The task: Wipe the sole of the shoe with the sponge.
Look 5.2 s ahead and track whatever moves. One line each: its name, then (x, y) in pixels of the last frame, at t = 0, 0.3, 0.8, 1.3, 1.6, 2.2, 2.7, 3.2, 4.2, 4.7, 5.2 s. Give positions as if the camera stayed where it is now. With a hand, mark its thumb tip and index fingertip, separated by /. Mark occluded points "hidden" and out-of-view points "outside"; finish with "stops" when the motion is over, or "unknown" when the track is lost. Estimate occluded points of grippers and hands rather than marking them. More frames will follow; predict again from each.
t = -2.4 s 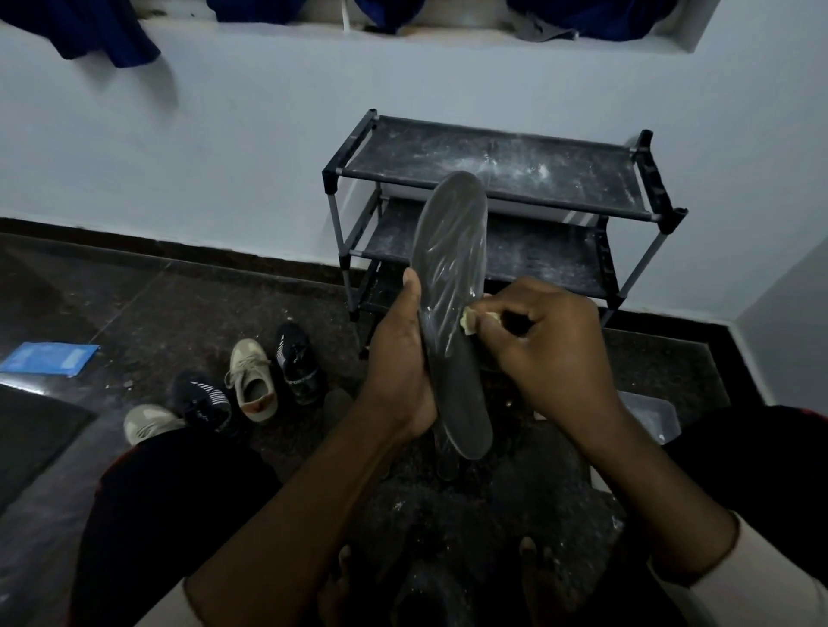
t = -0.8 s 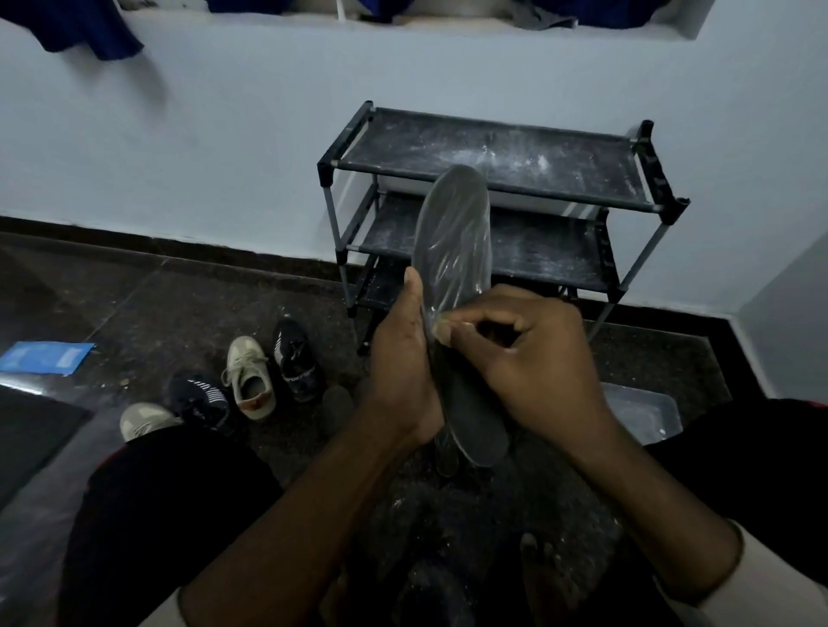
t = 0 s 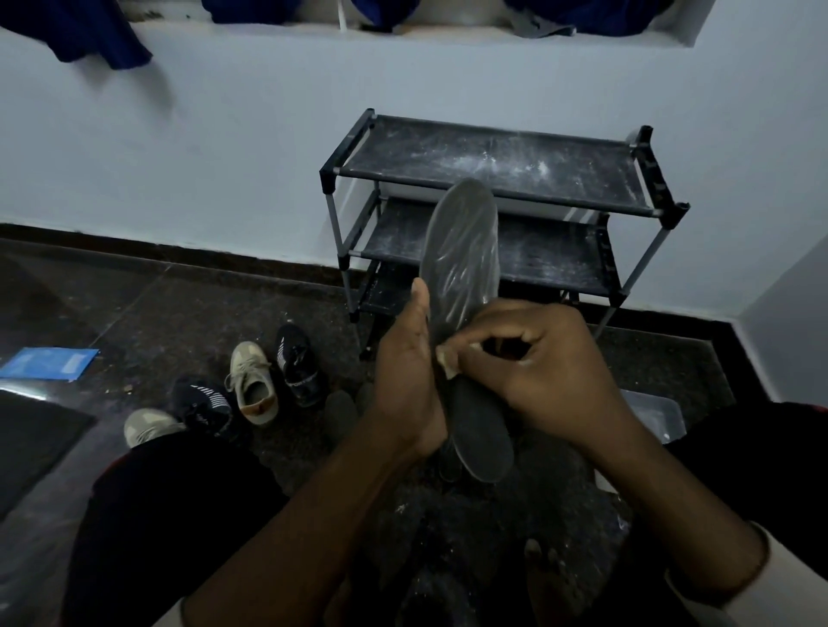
dark grey insole: (463, 323) (467, 325) (474, 334) (464, 327) (449, 321) (431, 349) (448, 365) (447, 365) (445, 366) (444, 368) (460, 375)
small yellowish sponge: (448, 359) (449, 362) (452, 337) (457, 352) (454, 347) (452, 356) (441, 345) (462, 345) (466, 332) (454, 354) (462, 325)
left hand: (421, 284)/(479, 288) (427, 287)/(485, 291) (428, 291)/(486, 292) (421, 287)/(477, 291) (398, 288)/(479, 295) (362, 259)/(440, 268) (389, 267)/(479, 290) (393, 269)/(464, 290) (387, 266)/(462, 285) (390, 265)/(466, 285) (407, 270)/(473, 281)
right hand: (453, 349)/(447, 345) (454, 351)/(447, 349) (456, 334)/(451, 329) (465, 345)/(457, 341) (454, 344)/(453, 338) (453, 354)/(450, 344) (450, 347)/(443, 337) (474, 338)/(464, 336) (479, 330)/(467, 324) (466, 348)/(458, 351) (472, 321)/(463, 322)

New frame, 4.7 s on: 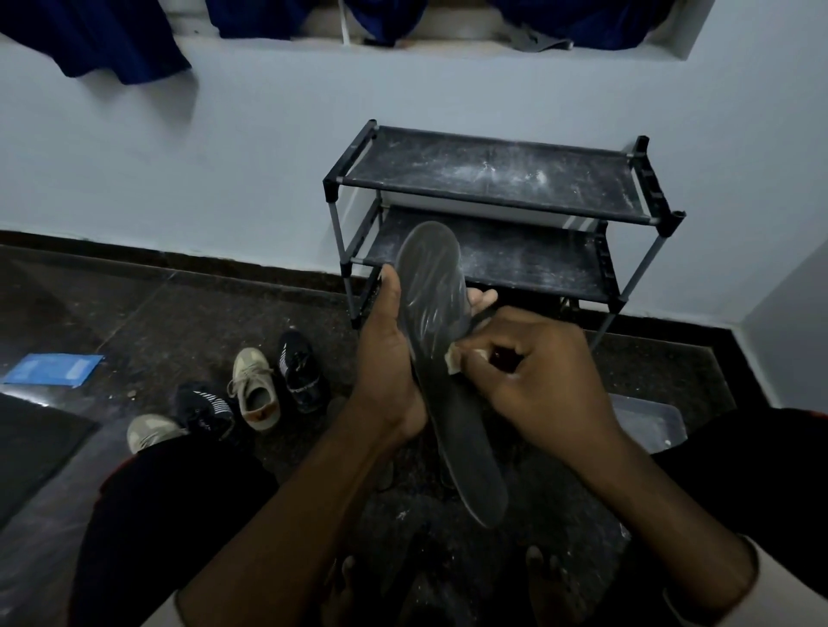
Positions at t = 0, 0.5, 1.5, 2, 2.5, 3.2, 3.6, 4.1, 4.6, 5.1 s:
dark grey insole: (444, 372) (459, 379) (462, 387) (468, 390) (476, 400) (477, 403) (476, 404) (479, 398) (472, 396) (480, 396)
small yellowish sponge: (454, 358) (461, 330) (443, 348) (453, 341) (441, 335) (451, 334) (436, 341) (458, 342) (446, 354) (467, 323)
left hand: (391, 272)/(465, 292) (408, 276)/(472, 287) (412, 284)/(477, 297) (408, 285)/(490, 298) (422, 287)/(497, 306) (428, 292)/(494, 303) (431, 293)/(498, 311) (429, 290)/(500, 300) stops
right hand: (465, 352)/(457, 356) (471, 327)/(462, 327) (451, 348)/(441, 347) (457, 336)/(452, 330) (448, 332)/(441, 323) (456, 326)/(451, 325) (440, 340)/(435, 335) (462, 333)/(459, 330) (449, 350)/(444, 346) (471, 315)/(468, 315)

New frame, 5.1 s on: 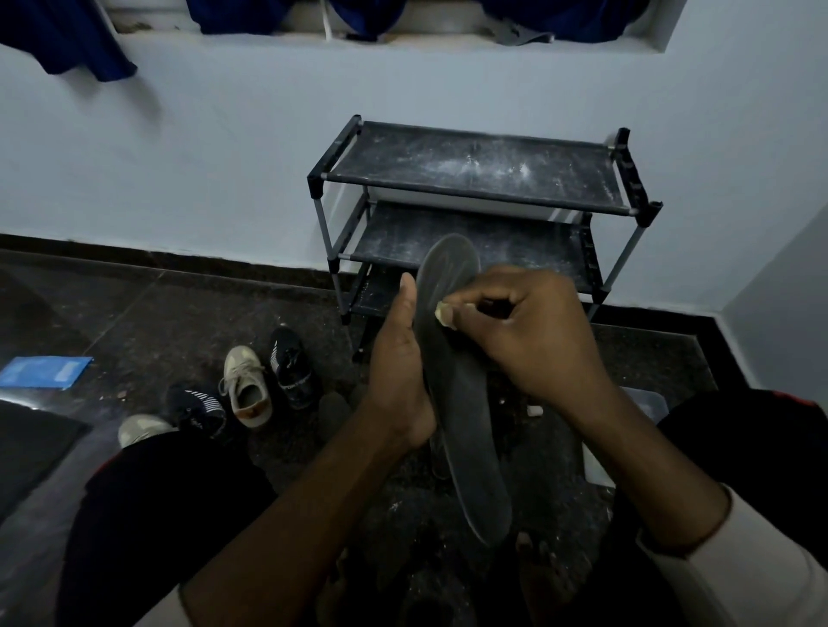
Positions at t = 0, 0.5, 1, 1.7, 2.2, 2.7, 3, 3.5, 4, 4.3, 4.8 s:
dark grey insole: (461, 385) (457, 383) (458, 382) (461, 375) (464, 373) (477, 379) (480, 380) (477, 379) (481, 385) stops
small yellowish sponge: (445, 314) (444, 338) (459, 317) (482, 309) (463, 311) (490, 283) (491, 282) (475, 307) (462, 298) (460, 298) (455, 301)
left hand: (408, 285)/(474, 291) (404, 281)/(472, 289) (397, 281)/(469, 288) (465, 352)/(467, 304) (468, 354)/(480, 307) (484, 358)/(486, 312) (487, 358)/(489, 314) (481, 358)/(487, 317) (487, 362)/(496, 319) (490, 358)/(495, 321) (488, 364)/(501, 325)
right hand: (449, 306)/(447, 306) (452, 332)/(442, 329) (467, 315)/(456, 317) (491, 307)/(484, 295) (472, 306)/(467, 305) (497, 276)/(493, 273) (500, 275)/(495, 275) (485, 299)/(478, 301) (472, 294)/(463, 291) (468, 299)/(461, 294) (467, 291)/(460, 287)

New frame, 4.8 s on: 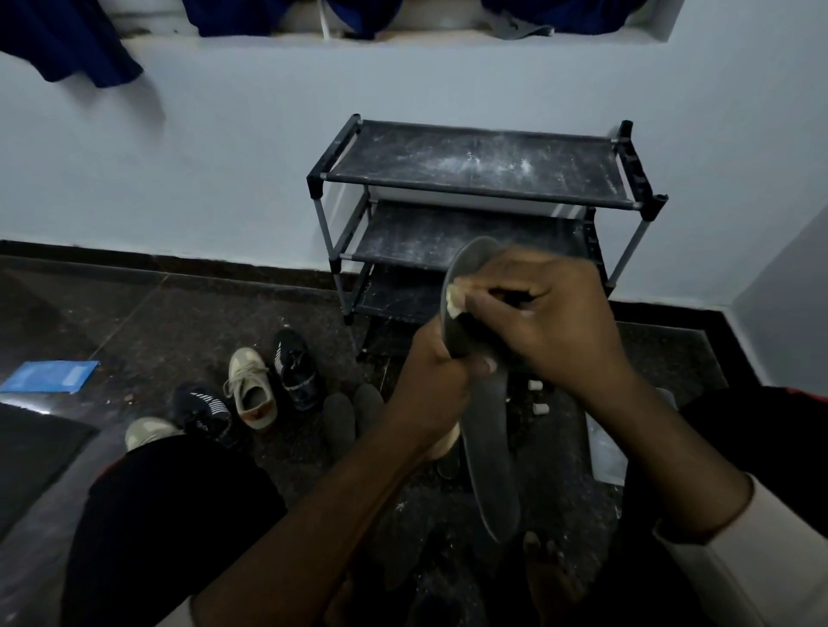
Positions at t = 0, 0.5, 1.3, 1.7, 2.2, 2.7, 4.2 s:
dark grey insole: (486, 388) (494, 397) (475, 387) (468, 386) (487, 390) (480, 389) (491, 400)
small yellowish sponge: (455, 300) (464, 277) (458, 318) (474, 299) (488, 267) (467, 299) (484, 257)
left hand: (490, 364)/(503, 323) (498, 371)/(511, 326) (480, 358)/(477, 293) (471, 328)/(459, 279) (490, 334)/(482, 296) (487, 333)/(488, 298) (498, 342)/(489, 293)
right hand: (467, 290)/(459, 285) (471, 274)/(462, 268) (462, 319)/(458, 307) (479, 292)/(476, 289) (497, 256)/(493, 257) (475, 292)/(469, 284) (497, 251)/(486, 246)

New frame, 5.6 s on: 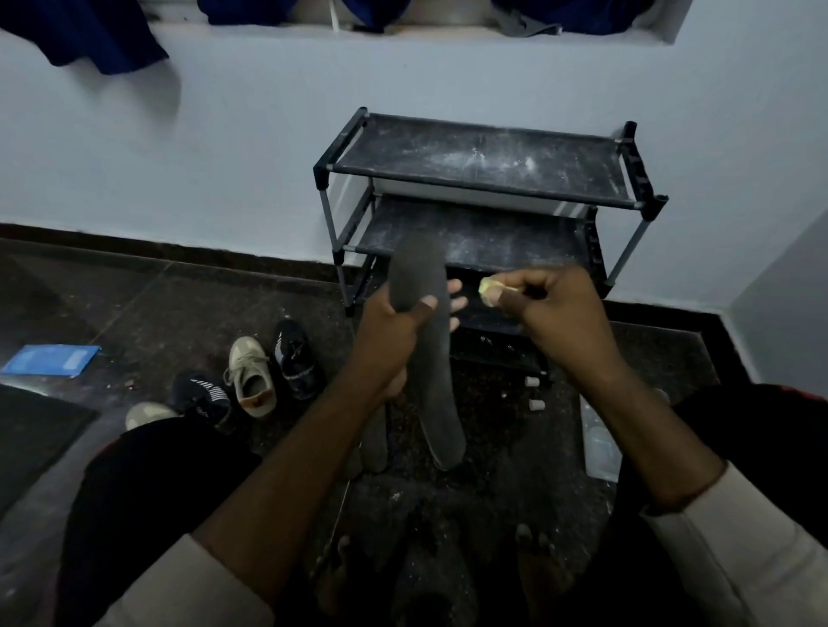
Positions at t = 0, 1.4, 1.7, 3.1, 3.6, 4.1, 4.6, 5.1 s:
dark grey insole: (430, 349) (401, 397) (401, 397) (401, 397) (401, 397) (401, 397) hidden hidden
dark grey insole with soap streaks: hidden (436, 396) (436, 396) (442, 403) (448, 382) (456, 327) (453, 270) (446, 258)
small yellowish sponge: (490, 291) (411, 416) (408, 418) (455, 423) (462, 400) (473, 336) (476, 273) (467, 266)
left hand: (433, 305)/(433, 277) (389, 415)/(389, 412) (386, 415)/(384, 414) (440, 415)/(434, 422) (442, 400)/(439, 402) (446, 340)/(442, 342) (433, 268)/(444, 277) (423, 256)/(469, 265)
right hand: (490, 289)/(487, 281) (411, 414)/(411, 421) (408, 415)/(411, 426) (458, 423)/(459, 427) (459, 398)/(458, 398) (471, 338)/(469, 334) (477, 267)/(470, 269) (474, 260)/(468, 262)

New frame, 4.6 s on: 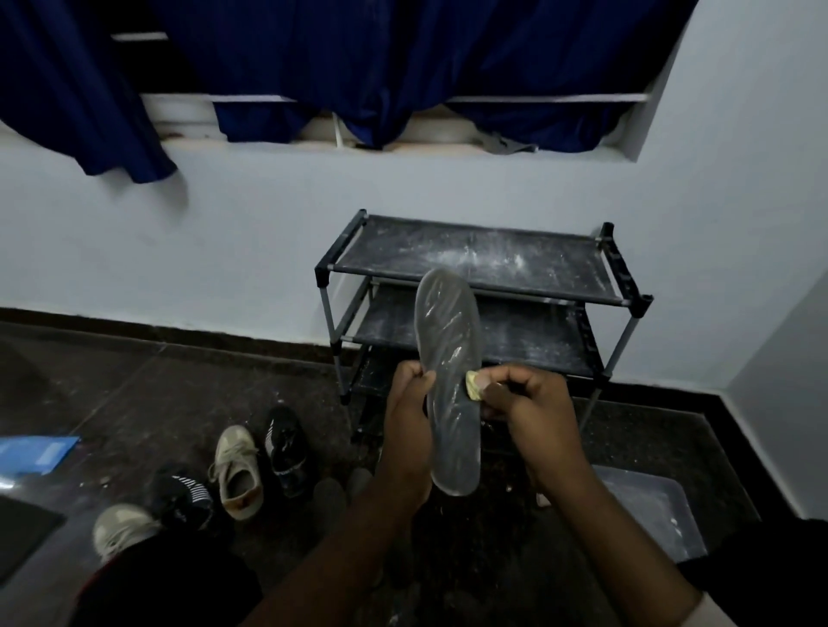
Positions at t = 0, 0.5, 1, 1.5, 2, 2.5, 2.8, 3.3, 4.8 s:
dark grey insole with soap streaks: (452, 381) (445, 372) (427, 350) (435, 346) (438, 345) (435, 346) (441, 348) (451, 354) (412, 363)
small yellowish sponge: (475, 384) (466, 381) (454, 416) (442, 434) (453, 430) (444, 458) (435, 463) (436, 441) (447, 440)
left hand: (431, 376)/(443, 384) (421, 369)/(467, 374) (401, 351)/(461, 369) (404, 349)/(471, 373) (408, 352)/(478, 370) (405, 349)/(477, 374) (412, 355)/(475, 377) (423, 358)/(486, 368) (374, 336)/(439, 346)
right hand: (475, 377)/(469, 380) (473, 375)/(467, 376) (456, 417)/(450, 403) (448, 442)/(440, 433) (459, 429)/(452, 423) (448, 449)/(440, 448) (439, 455)/(430, 454) (441, 442)/(432, 438) (449, 436)/(444, 431)

